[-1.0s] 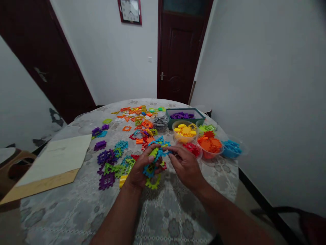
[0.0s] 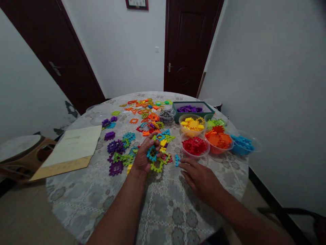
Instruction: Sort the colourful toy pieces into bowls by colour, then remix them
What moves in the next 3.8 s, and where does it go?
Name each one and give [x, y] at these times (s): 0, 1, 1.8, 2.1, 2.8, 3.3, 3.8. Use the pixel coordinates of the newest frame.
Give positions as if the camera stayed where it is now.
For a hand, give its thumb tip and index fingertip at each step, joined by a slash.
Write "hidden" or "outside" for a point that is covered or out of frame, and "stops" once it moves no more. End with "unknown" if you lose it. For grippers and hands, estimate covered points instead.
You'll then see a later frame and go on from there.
handful of green and blue toy pieces: [155, 158] [156, 158] [156, 158] [156, 158] [158, 162] [160, 165] [155, 159]
blue triangle toy piece: [178, 161] [178, 161] [218, 170] [244, 137] hidden hidden hidden
solid green gear piece: hidden hidden hidden hidden [164, 142] [169, 144] [215, 119]
left hand: [155, 142]/[156, 134] [155, 141]/[156, 134] [156, 141]/[158, 134] [157, 142]/[158, 134] [162, 146]/[162, 137] [169, 148]/[169, 142] [154, 138]/[157, 138]
right hand: [186, 172]/[178, 166] [223, 155]/[221, 156] [216, 172]/[216, 171] [244, 140]/[245, 141] [192, 154]/[188, 147] [175, 152]/[172, 145] [222, 118]/[218, 114]

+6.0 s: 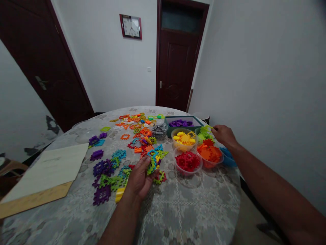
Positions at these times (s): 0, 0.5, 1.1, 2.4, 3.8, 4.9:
handful of green and blue toy pieces: [153, 164] [157, 165] [162, 168] [165, 169] hidden hidden
bunch of green, yellow and purple toy pieces: [108, 179] [108, 179] [108, 179] [108, 179] [108, 179] [125, 178]
left hand: [151, 159]/[150, 158] [157, 167]/[154, 155] [164, 170]/[163, 155] [167, 166]/[163, 162] [151, 158]/[150, 160] [118, 172]/[106, 164]
right hand: [213, 129]/[212, 130] [206, 136]/[204, 134] [174, 167]/[171, 158] [200, 167]/[196, 160] [157, 184]/[152, 177] [150, 195]/[151, 175]

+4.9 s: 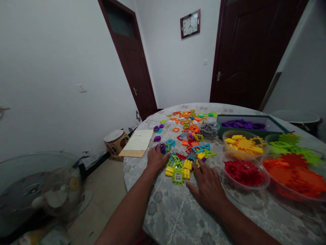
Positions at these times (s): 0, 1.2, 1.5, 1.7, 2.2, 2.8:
bunch of green, yellow and purple toy pieces: [173, 159] [186, 165] [187, 164] [187, 164] [189, 164] [192, 161]
left hand: [169, 153]/[162, 144] [184, 149]/[182, 148] [188, 154]/[185, 148] [190, 158]/[187, 147] [193, 162]/[187, 147] [194, 158]/[186, 146]
right hand: [191, 181]/[193, 165] [192, 175]/[195, 161] [194, 175]/[196, 161] [194, 175]/[196, 160] [196, 173]/[198, 160] [196, 171]/[198, 156]

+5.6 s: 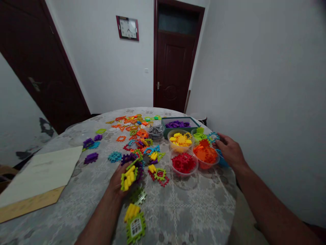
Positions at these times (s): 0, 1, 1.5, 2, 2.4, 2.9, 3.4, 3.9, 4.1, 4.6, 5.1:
bunch of green, yellow and purple toy pieces: [131, 174] [132, 175] [134, 173] [135, 176] [133, 175] [135, 177] [135, 176] [135, 175] [135, 176] [135, 177] [135, 180]
blue ring gear piece: [213, 137] [234, 147] hidden hidden hidden hidden hidden hidden hidden hidden hidden
small green toy piece: hidden hidden hidden hidden [143, 157] [194, 130] hidden hidden hidden hidden hidden
purple toy piece: hidden hidden hidden hidden hidden hidden hidden [138, 160] [144, 152] [170, 127] hidden
right hand: [216, 140]/[217, 133] [240, 152]/[239, 146] [235, 154]/[232, 148] [151, 166]/[144, 160] [147, 161]/[141, 156] [195, 133]/[193, 131] [163, 149]/[156, 145] [146, 161]/[138, 162] [151, 152]/[143, 152] [170, 126]/[167, 121] [135, 159]/[128, 162]

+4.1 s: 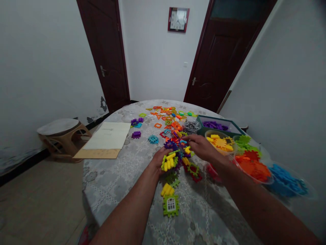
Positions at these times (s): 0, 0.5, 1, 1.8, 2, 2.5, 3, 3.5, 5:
purple toy piece: [182, 141] [211, 124] hidden hidden hidden hidden hidden hidden hidden
purple toy piece: [170, 144] [170, 145] [170, 145] [209, 124] hidden hidden hidden hidden hidden
blue square frame piece: hidden hidden hidden hidden hidden [174, 146] [175, 148] [175, 146] [226, 150]
right hand: [190, 143]/[181, 141] [212, 123]/[208, 118] [173, 144]/[167, 145] [213, 122]/[209, 117] [191, 136]/[183, 135] [182, 144]/[175, 144] [185, 151]/[174, 148] [183, 150]/[173, 148] [238, 156]/[230, 150]

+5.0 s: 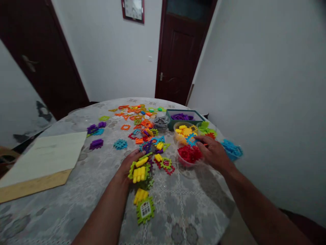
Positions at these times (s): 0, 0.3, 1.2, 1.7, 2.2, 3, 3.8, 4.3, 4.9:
blue square frame piece: [192, 140] [234, 143] [236, 146] [238, 144] [243, 142] hidden hidden hidden hidden
purple toy piece: hidden hidden hidden hidden hidden [149, 149] [151, 147] [176, 118] hidden
right hand: [200, 143]/[195, 139] [241, 145]/[238, 142] [243, 146]/[240, 146] [244, 146]/[243, 141] [244, 144]/[246, 143] [176, 156]/[167, 150] [156, 144]/[151, 145] [180, 118]/[177, 116] [153, 153]/[147, 153]

